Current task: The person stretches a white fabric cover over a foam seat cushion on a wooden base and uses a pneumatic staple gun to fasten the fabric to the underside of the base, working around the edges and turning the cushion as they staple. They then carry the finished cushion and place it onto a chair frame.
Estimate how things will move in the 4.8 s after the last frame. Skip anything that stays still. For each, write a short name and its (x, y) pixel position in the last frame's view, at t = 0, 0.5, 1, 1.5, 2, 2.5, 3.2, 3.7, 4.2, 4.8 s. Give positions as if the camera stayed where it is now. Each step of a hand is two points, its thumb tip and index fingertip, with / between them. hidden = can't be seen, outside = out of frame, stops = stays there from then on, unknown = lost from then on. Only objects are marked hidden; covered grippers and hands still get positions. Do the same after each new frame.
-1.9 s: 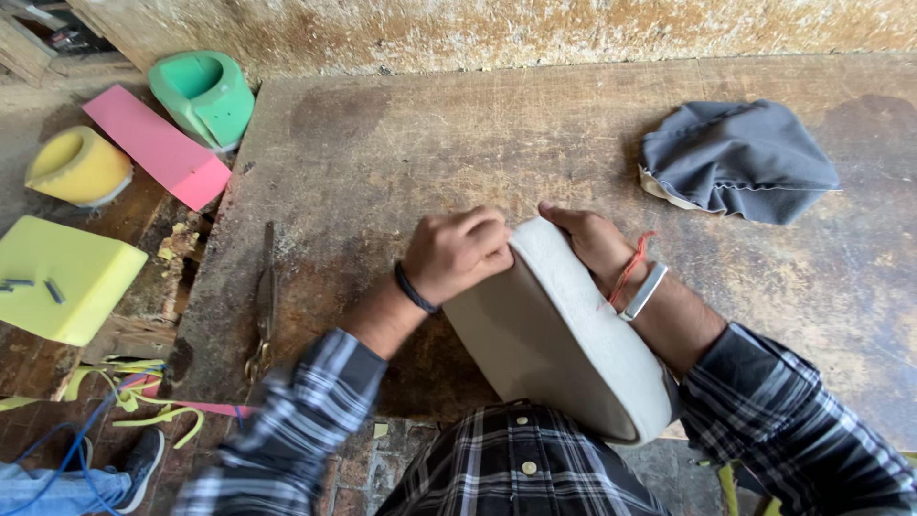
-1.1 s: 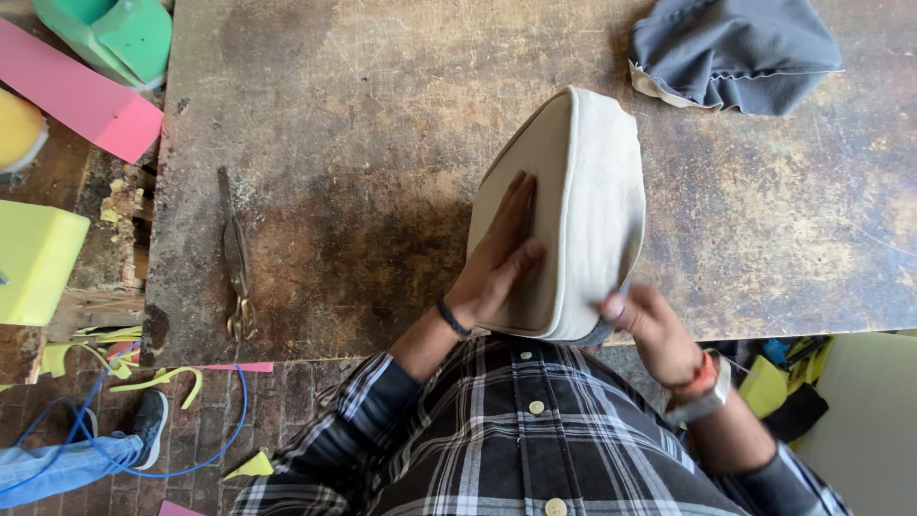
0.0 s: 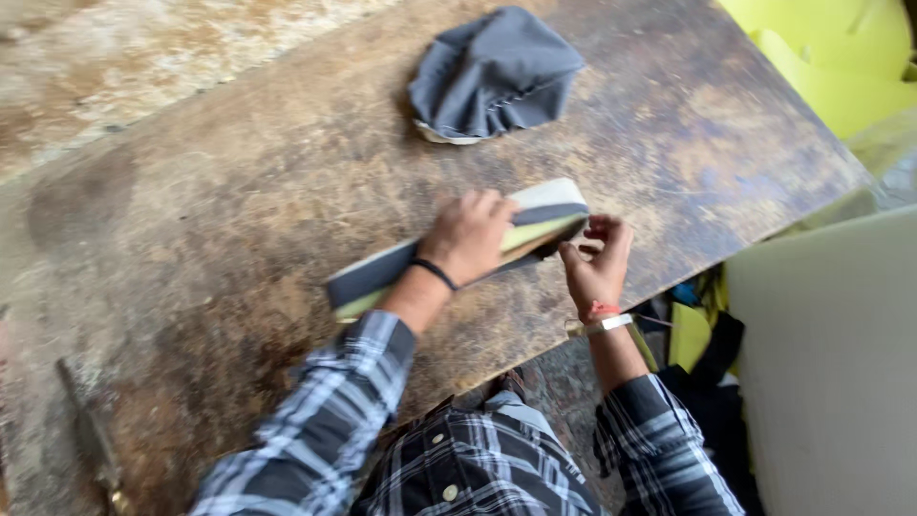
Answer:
white covered seat cushion: (458, 251) (443, 256) (441, 257) (442, 262) (443, 258) (466, 238) (460, 236) (305, 276) (363, 279) (383, 297)
left hand: (505, 229)/(507, 212) (547, 223)/(528, 203) (537, 226)/(527, 219) (546, 229)/(528, 208) (534, 237)/(528, 224) (386, 294)/(364, 281) (381, 311)/(367, 310) (297, 212)/(286, 203) (383, 250)/(349, 215) (409, 260)/(380, 252)
right hand: (565, 243)/(595, 219) (557, 222)/(571, 209) (562, 221)/(569, 212) (551, 233)/(558, 211) (563, 231)/(574, 226) (551, 210)/(569, 209) (378, 318)/(364, 304) (334, 204)/(325, 196) (403, 252)/(409, 222) (421, 267)/(436, 241)

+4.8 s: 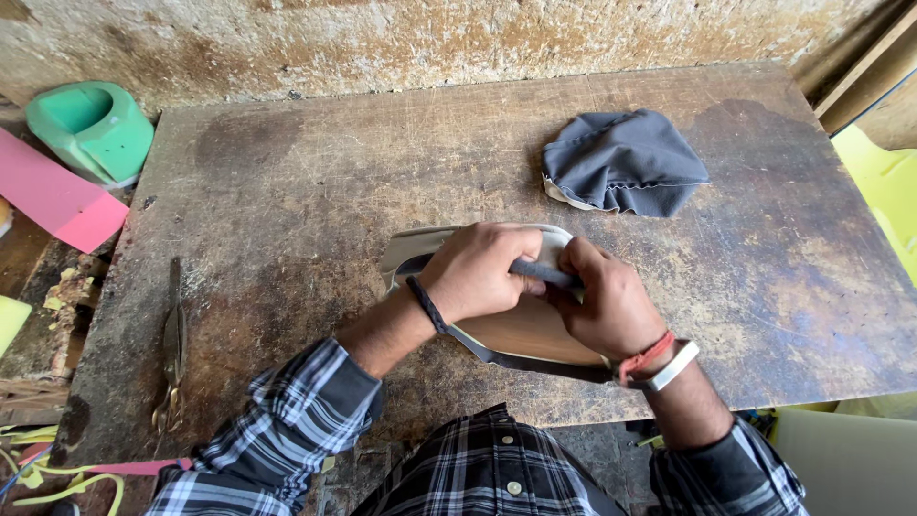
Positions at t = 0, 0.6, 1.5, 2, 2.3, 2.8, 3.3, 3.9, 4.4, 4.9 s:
white covered seat cushion: (504, 304) (555, 290) (590, 282) (626, 284) (627, 278) (611, 258) (668, 412) (558, 362) (574, 364) (574, 364)
left hand: (538, 282)/(519, 265) (481, 268)/(480, 266) (529, 221)/(532, 214) (555, 266)/(570, 248) (543, 253)/(565, 242) (570, 283)/(551, 226) (582, 386)/(587, 333) (479, 360)/(478, 313) (499, 371)/(507, 329) (522, 345)/(523, 306)
right hand: (547, 292)/(572, 274) (647, 295)/(673, 295) (597, 278)/(581, 308) (566, 327)/(559, 334) (525, 320)/(522, 316) (540, 322)/(533, 331) (804, 459)/(780, 433) (625, 362)/(666, 334) (507, 327)/(538, 294) (529, 350)/(537, 315)

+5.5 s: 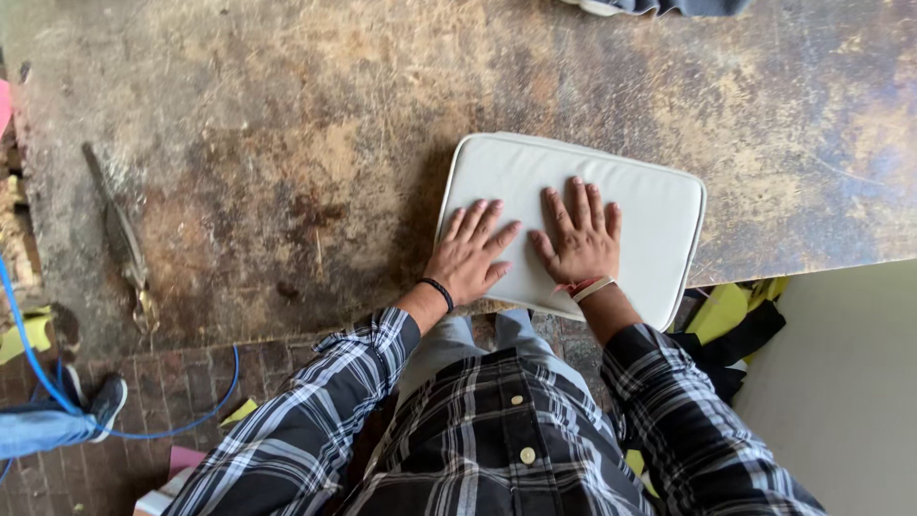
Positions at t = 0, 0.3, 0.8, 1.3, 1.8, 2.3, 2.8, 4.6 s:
white covered seat cushion: (570, 229) (569, 234) (562, 232) (559, 227) (550, 217) (614, 194) stops
large white foam sheet: (838, 387) (838, 387) (838, 387) (838, 387) (838, 387) (838, 387) (838, 387) outside
left hand: (512, 263)/(519, 218) (508, 272)/(516, 228) (576, 251)/(599, 216) (540, 186)/(531, 133) (583, 257)/(611, 215) (697, 277)/(703, 252) (842, 431)/(832, 417) (882, 449)/(878, 424)
right hand: (536, 231)/(552, 188) (531, 306)/(527, 263) (563, 313)/(559, 290) (564, 318)/(559, 292) (598, 330)/(602, 319) (722, 410)/(728, 407) outside outside

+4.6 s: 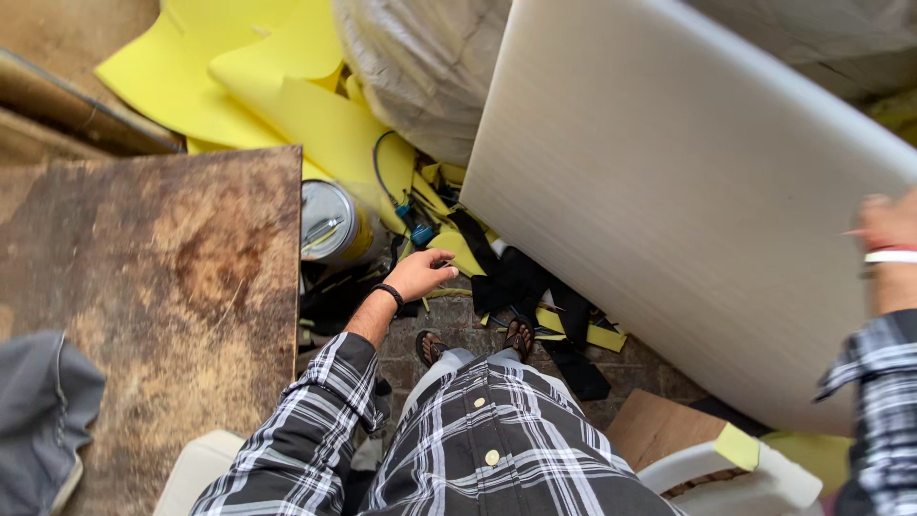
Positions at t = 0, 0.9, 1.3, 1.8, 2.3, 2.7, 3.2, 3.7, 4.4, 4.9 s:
blue pneumatic staple gun with hose: (418, 224) (418, 224) (412, 221) (409, 228) (412, 252) (396, 278) (224, 460) (225, 503) (283, 345) (206, 293)
large white foam sheet: (688, 208) (470, 196) (470, 196) (470, 196) (470, 196) (470, 196) (470, 196) (470, 196) (530, 245) (521, 209)
left hand: (460, 271)/(456, 254) (406, 284)/(398, 275) (417, 266)/(412, 259) (412, 261)/(407, 254) (398, 264)/(409, 277) (396, 304)/(421, 306) (250, 514)/(249, 481) outside/(256, 507) (292, 370)/(288, 367) (220, 322)/(215, 315)
right hand: (833, 207)/(858, 181) (448, 262)/(449, 253) (413, 242)/(419, 223) (393, 239)/(410, 212) (417, 248)/(427, 235) (412, 256)/(405, 240) outside/(372, 7) outside (595, 267)/(600, 238) unknown

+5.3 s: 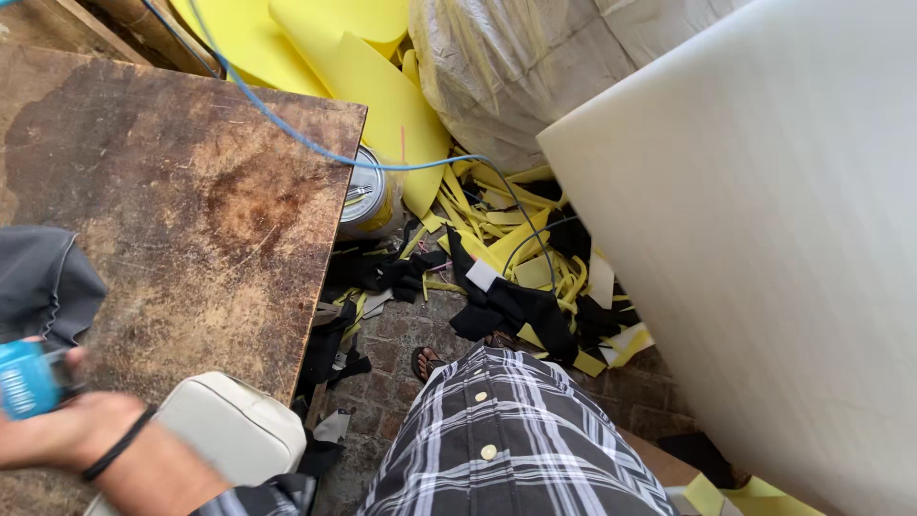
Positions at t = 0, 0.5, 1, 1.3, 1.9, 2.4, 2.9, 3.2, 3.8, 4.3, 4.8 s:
white covered seat cushion: (222, 437) (222, 437) (222, 437) (222, 437) outside outside outside outside outside outside outside
blue pneumatic staple gun with hose: (29, 376) (289, 360) (324, 461) (259, 416) (220, 333) (212, 330) (212, 330) (212, 330) (212, 330) (240, 316) outside
large white foam sheet: (550, 196) (550, 161) (550, 161) (550, 161) (550, 161) (550, 161) hidden hidden hidden hidden hidden
left hand: outside (275, 388)/(266, 380) (317, 459)/(344, 440) outside/(296, 504) (220, 515)/outside outside (70, 493)/(97, 459) outside outside outside (32, 507)/outside

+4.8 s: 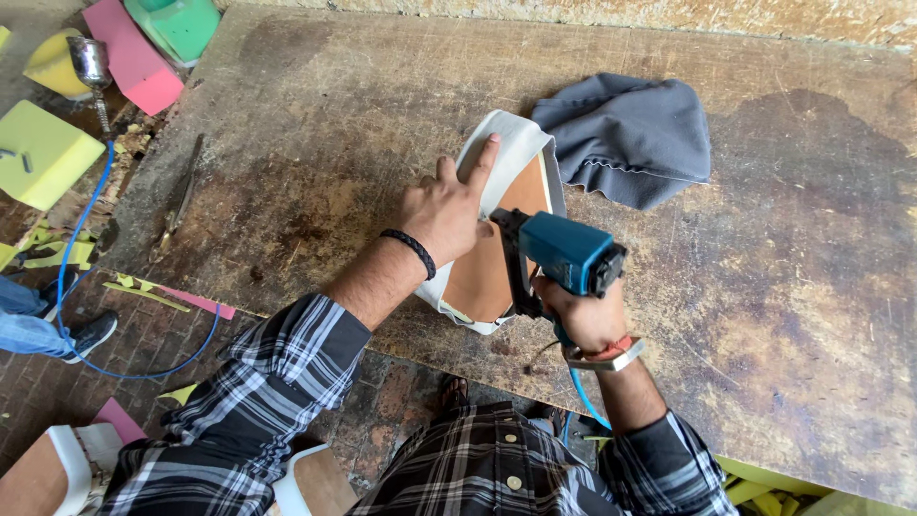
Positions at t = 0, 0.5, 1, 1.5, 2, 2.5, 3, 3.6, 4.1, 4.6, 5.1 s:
white covered seat cushion: (484, 226) (487, 224) (508, 232) (473, 239) (473, 226) (493, 240) (499, 235) (500, 237) (497, 241) (492, 233) (510, 228)
blue pneumatic staple gun with hose: (556, 265) (561, 263) (624, 318) (624, 318) (624, 318) (624, 318) (622, 327) (624, 255) (599, 248) (585, 267) (596, 320)
left hand: (486, 231)/(493, 136) (480, 246)/(493, 136) (514, 245)/(505, 149) (521, 146)/(526, 123) (523, 149)/(537, 128) (569, 169)/(572, 133) (552, 167)/(561, 125) (557, 188)/(567, 125) (520, 243)/(572, 119) (515, 175)/(540, 140) (449, 221)/(466, 200)
right hand: (539, 283)/(543, 248) (548, 278)/(549, 266) (592, 246)/(577, 252) (566, 152)/(542, 176) (576, 162)/(554, 179) (594, 176)/(567, 190) (563, 339)/(601, 299) (602, 275)/(606, 249) (585, 265)/(586, 237) (577, 291)/(581, 270) (519, 314)/(502, 310)

